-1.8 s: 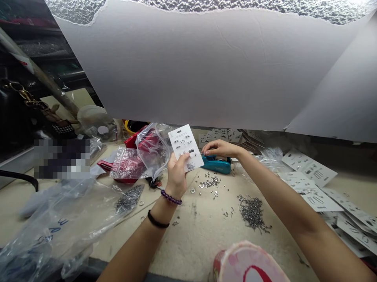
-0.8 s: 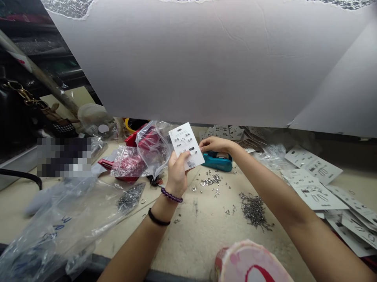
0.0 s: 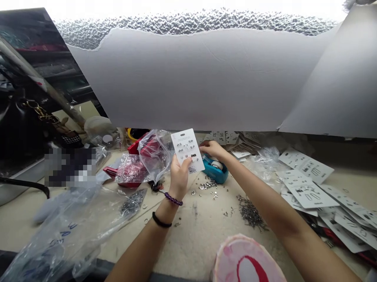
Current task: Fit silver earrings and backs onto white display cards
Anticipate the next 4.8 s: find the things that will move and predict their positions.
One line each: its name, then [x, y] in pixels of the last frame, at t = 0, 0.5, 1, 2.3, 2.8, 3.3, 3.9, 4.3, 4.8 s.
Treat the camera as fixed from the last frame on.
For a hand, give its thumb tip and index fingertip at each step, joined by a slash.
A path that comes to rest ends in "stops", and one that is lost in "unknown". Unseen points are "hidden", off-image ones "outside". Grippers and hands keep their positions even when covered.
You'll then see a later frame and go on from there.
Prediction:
white earring display card: [187, 150] [205, 156] [210, 163] [215, 175] [217, 174] [217, 176] [212, 160] [208, 157] [209, 159]
teal tape dispenser: [216, 170] [227, 173] stops
small piece of clear tape: hidden [231, 136] [229, 145] [217, 153] [221, 151] [223, 150] [274, 124] [301, 129] [299, 133]
left hand: [191, 156]/[187, 148] [208, 162]/[205, 156] [209, 166]/[205, 165] [206, 166]/[206, 168] [206, 168]/[204, 170] [211, 174]/[201, 150] [206, 162]/[191, 149] [202, 160]/[190, 149] [203, 160]/[191, 151]
right hand: [199, 148]/[198, 150] [225, 153]/[231, 133] [219, 165]/[232, 140] [222, 174]/[216, 150] [220, 171]/[219, 147] [223, 169]/[221, 149] [269, 145]/[266, 126] [311, 137]/[296, 133] [302, 137]/[291, 138]

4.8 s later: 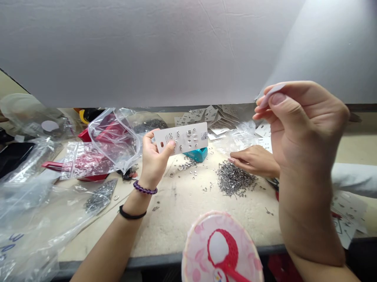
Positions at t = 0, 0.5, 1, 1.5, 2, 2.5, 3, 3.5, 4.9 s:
white earring display card: [181, 139] [181, 138] [181, 139] [181, 138] [223, 136] [254, 139] [270, 132] [312, 151] [270, 133]
small piece of clear tape: [273, 91] [269, 93] [265, 95] [264, 95] hidden hidden hidden hidden hidden
crumpled empty clear plastic bag: [238, 138] [238, 138] [238, 138] [238, 138] [238, 138] [238, 138] [256, 136] [279, 124] [247, 134]
left hand: [174, 141]/[160, 132] [174, 141]/[158, 132] [175, 141]/[160, 132] [175, 141]/[160, 132] [216, 137]/[205, 126] [245, 188]/[244, 171] [233, 141]/[241, 134] [241, 137]/[262, 138] [254, 181]/[249, 177]
right hand: [276, 98]/[264, 98] [274, 99]/[262, 95] [267, 102]/[264, 94] [268, 102]/[265, 93] [244, 124]/[241, 121] [268, 138]/[272, 133] [277, 137]/[283, 134] [301, 136]/[304, 133] [278, 137]/[284, 134]

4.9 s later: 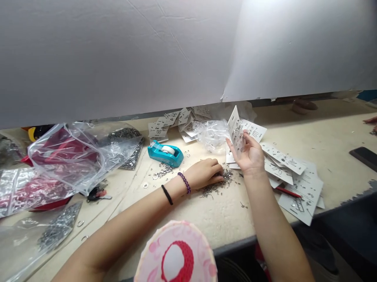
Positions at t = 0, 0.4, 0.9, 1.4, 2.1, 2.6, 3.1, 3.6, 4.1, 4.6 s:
left hand: [226, 180]/[223, 176] [208, 144]/[219, 152] [195, 138]/[220, 147] [197, 135]/[221, 149] [207, 160]/[214, 164] [173, 173]/[186, 173] [169, 166]/[171, 139] [171, 152]/[172, 141] [216, 174]/[211, 171] [218, 156]/[218, 164]

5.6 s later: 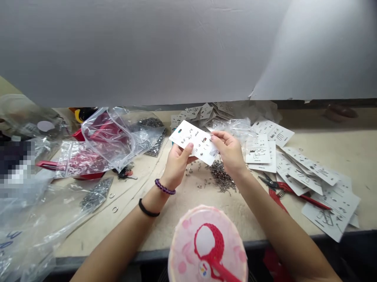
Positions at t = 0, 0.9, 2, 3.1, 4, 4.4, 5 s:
white earring display card: [195, 142] [186, 147] [198, 167] [199, 164] stops
left hand: [194, 143]/[193, 137] [185, 147]/[184, 142] [201, 163]/[200, 153] [203, 162]/[200, 152] [203, 163]/[202, 157] [201, 163]/[203, 158] [201, 163]/[204, 160]
right hand: [211, 137]/[210, 134] [216, 143]/[214, 143] [204, 157]/[200, 157] [205, 159]/[201, 157] [206, 158]/[205, 160] [205, 159]/[205, 163] [207, 160]/[208, 165]

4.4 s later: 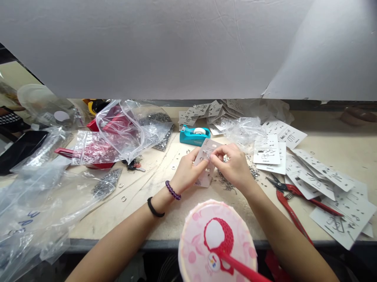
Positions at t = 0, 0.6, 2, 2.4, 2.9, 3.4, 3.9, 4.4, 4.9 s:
right hand: [213, 156]/[213, 160] [215, 157]/[216, 161] [217, 158]/[217, 160] [214, 158]/[216, 163] [214, 156]/[215, 162] [214, 155]/[213, 161] [213, 155]/[213, 159] [212, 155]/[213, 160] [216, 150]/[217, 149]

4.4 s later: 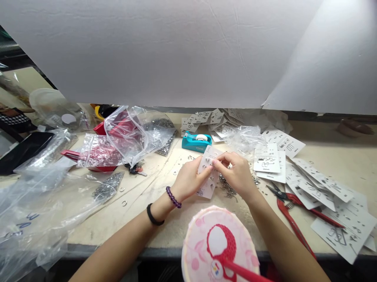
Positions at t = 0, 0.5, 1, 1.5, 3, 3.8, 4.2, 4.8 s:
white earring display card: [209, 171] [209, 169] [211, 178] [212, 180] [216, 163] [215, 163] [215, 162] [215, 167]
left hand: [213, 165]/[211, 167] [214, 166]/[213, 165] [216, 172]/[214, 175] [217, 177]/[216, 178] [214, 168]/[212, 167] [213, 168]/[212, 167] [212, 167]/[211, 167] [207, 167]/[207, 165]
right hand: [215, 161]/[215, 167] [218, 157]/[219, 155] [215, 168]/[217, 154] [216, 170]/[215, 162] [218, 165]/[217, 159] [219, 164]/[216, 160] [219, 164]/[216, 160] [233, 168]/[236, 155]

